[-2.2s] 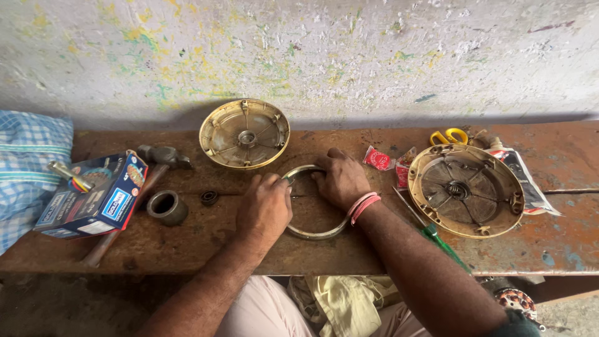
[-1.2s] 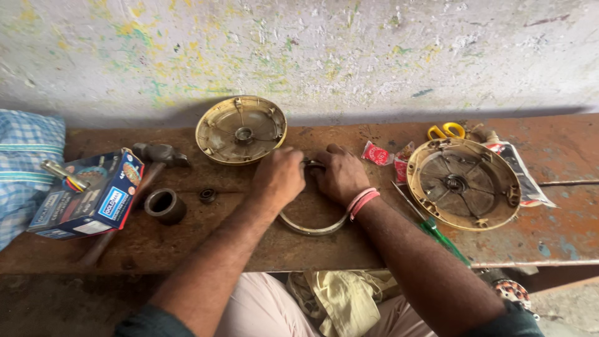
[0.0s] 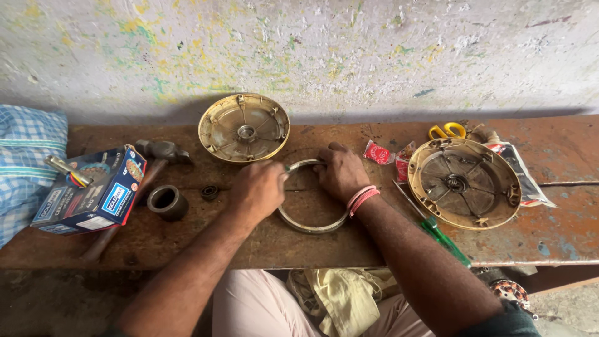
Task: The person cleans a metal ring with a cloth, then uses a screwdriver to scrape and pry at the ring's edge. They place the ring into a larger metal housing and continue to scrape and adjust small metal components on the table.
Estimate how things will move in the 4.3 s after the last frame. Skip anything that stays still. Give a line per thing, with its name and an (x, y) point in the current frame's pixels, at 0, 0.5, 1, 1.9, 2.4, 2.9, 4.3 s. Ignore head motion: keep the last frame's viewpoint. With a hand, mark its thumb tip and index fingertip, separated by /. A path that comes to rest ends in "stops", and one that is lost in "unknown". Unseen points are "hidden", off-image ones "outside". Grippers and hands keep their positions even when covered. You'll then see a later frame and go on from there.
left hand: (283, 175)/(279, 179) (284, 180)/(279, 180) (279, 183)/(275, 183) (285, 175)/(288, 172) (284, 180)/(284, 175) (295, 168)/(297, 163) (285, 175)/(288, 171)

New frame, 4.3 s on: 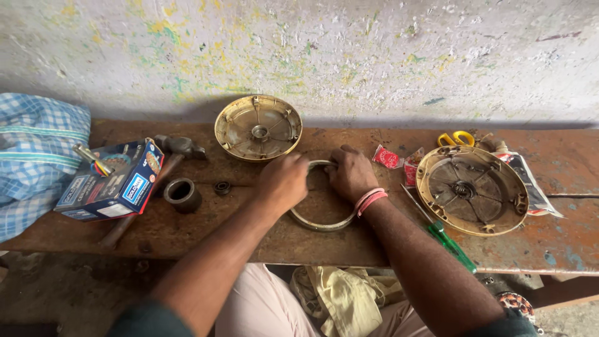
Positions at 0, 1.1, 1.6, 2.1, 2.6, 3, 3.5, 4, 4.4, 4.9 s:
green-backed sandpaper strip: hidden hidden hidden (290, 178) (310, 170) (326, 164) hidden hidden hidden hidden
left hand: (298, 175)/(301, 170) (295, 176)/(295, 175) (288, 184)/(286, 181) (287, 188)/(281, 187) (296, 175)/(296, 174) (312, 161)/(314, 159) (310, 167)/(308, 166) (290, 178)/(291, 173) (314, 165)/(307, 169) (323, 163)/(323, 163)
right hand: (328, 167)/(333, 163) (326, 166)/(333, 164) (327, 166)/(335, 163) (325, 167)/(334, 164) (325, 166)/(333, 163) (329, 162)/(333, 160) (328, 165)/(333, 163) (334, 167)/(351, 170) (344, 172)/(347, 164) (341, 165)/(345, 159)

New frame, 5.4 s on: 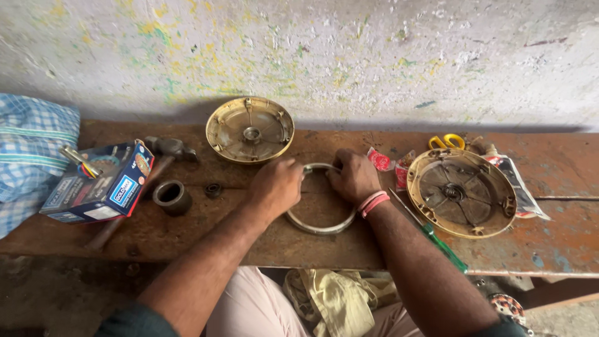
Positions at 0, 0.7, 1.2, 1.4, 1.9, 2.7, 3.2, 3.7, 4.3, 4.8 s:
green-backed sandpaper strip: (307, 170) (314, 166) (319, 163) (321, 162) (317, 191) (337, 182) (314, 165) (308, 167) hidden hidden
left hand: (301, 176)/(298, 176) (310, 167)/(307, 171) (303, 178)/(303, 175) (309, 169)/(307, 168) (324, 199)/(322, 188) (331, 235)/(328, 227) (321, 243)/(320, 226) (327, 239)/(321, 232) (322, 237)/(317, 237) (323, 236)/(317, 237)
right hand: (330, 172)/(339, 168) (329, 172)/(339, 168) (330, 173)/(339, 168) (330, 168)/(340, 165) (325, 197)/(326, 187) (339, 198)/(343, 180) (316, 173)/(315, 165) (309, 185)/(304, 165) (301, 195)/(298, 190) (304, 190)/(293, 180)

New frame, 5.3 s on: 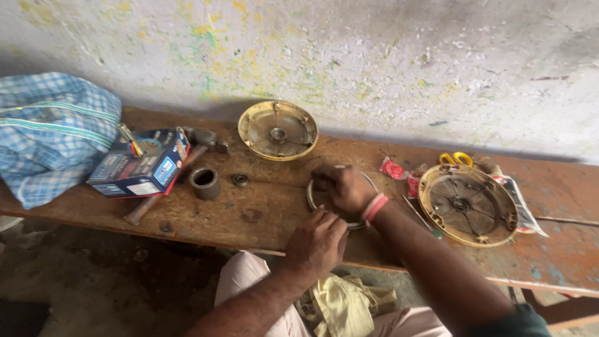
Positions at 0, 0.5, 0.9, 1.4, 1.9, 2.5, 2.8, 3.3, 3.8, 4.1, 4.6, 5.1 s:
green-backed sandpaper strip: hidden hidden hidden hidden hidden (347, 191) (341, 189) (365, 202) (400, 200) (392, 206) stops
left hand: (344, 231)/(339, 230) (344, 233)/(339, 233) (346, 234)/(339, 233) (342, 232)/(338, 232) (345, 232)/(340, 231) (352, 205)/(342, 187) (323, 180)/(321, 175) (353, 187)/(355, 189) (350, 188)/(340, 164) (346, 190)/(338, 172) (344, 189)/(335, 174) (387, 197)/(381, 197)
right hand: (322, 190)/(317, 174) (321, 186)/(317, 175) (318, 191)/(310, 179) (325, 186)/(315, 174) (331, 174)/(320, 159) (355, 207)/(359, 195) (394, 185)/(393, 176) (365, 215)/(362, 198) (398, 207)/(396, 204) (391, 208)/(390, 207) (393, 200)/(390, 209) (393, 211)/(389, 210)

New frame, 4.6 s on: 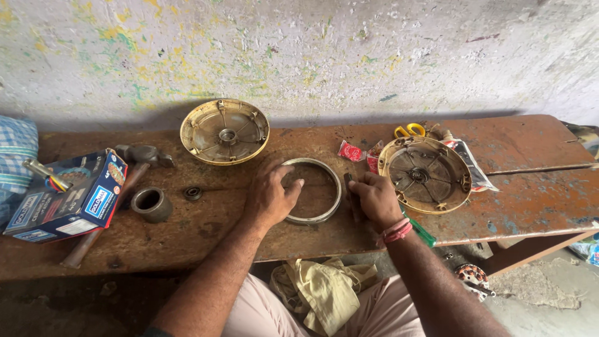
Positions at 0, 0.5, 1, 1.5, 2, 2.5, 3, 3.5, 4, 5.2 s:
green-backed sandpaper strip: (350, 189) (349, 194) (352, 211) (348, 200) (345, 200) (339, 175) (337, 169) (334, 170) (329, 167) (337, 225)
left hand: (301, 181)/(290, 167) (343, 183)/(338, 183) (345, 192)/(336, 192) (315, 173)/(298, 146) (310, 178)/(298, 156) (307, 179)/(296, 158) (306, 179)/(296, 158) (305, 181)/(295, 161) (305, 180)/(295, 160) (305, 188)/(285, 159)
right hand: (352, 183)/(351, 193) (352, 196)/(348, 195) (346, 201)/(342, 199) (352, 187)/(353, 187) (350, 194)/(352, 197) (339, 173)/(345, 173) (339, 170)/(345, 171) (336, 172)/(342, 173) (333, 167)/(335, 166) (338, 201)/(343, 202)

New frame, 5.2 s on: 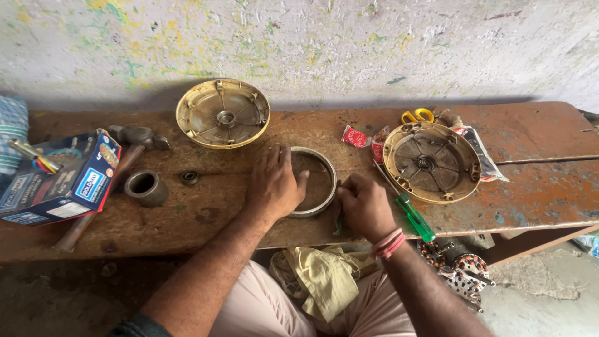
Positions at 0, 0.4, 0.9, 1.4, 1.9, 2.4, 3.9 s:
silver metal ring: (302, 182) (302, 184) (302, 187) (288, 188) (285, 189) (290, 189) (289, 172)
green-backed sandpaper strip: (339, 213) (333, 187) (327, 156) (327, 189) (327, 176) (328, 192) (336, 172)
green-handled screwdriver: (403, 201) (403, 201) (403, 201) (403, 201) (403, 201) (403, 201) (371, 198)
left hand: (307, 174)/(287, 144) (306, 179)/(293, 145) (299, 172)/(286, 140) (274, 162)/(276, 153) (282, 162)/(282, 152) (287, 162)/(287, 148) (319, 206)/(303, 197)
right hand: (341, 189)/(346, 190) (338, 170)/(343, 172) (329, 160)/(333, 161) (330, 186)/(334, 187) (328, 162)/(331, 165) (329, 182)/(333, 183) (377, 218)/(379, 197)

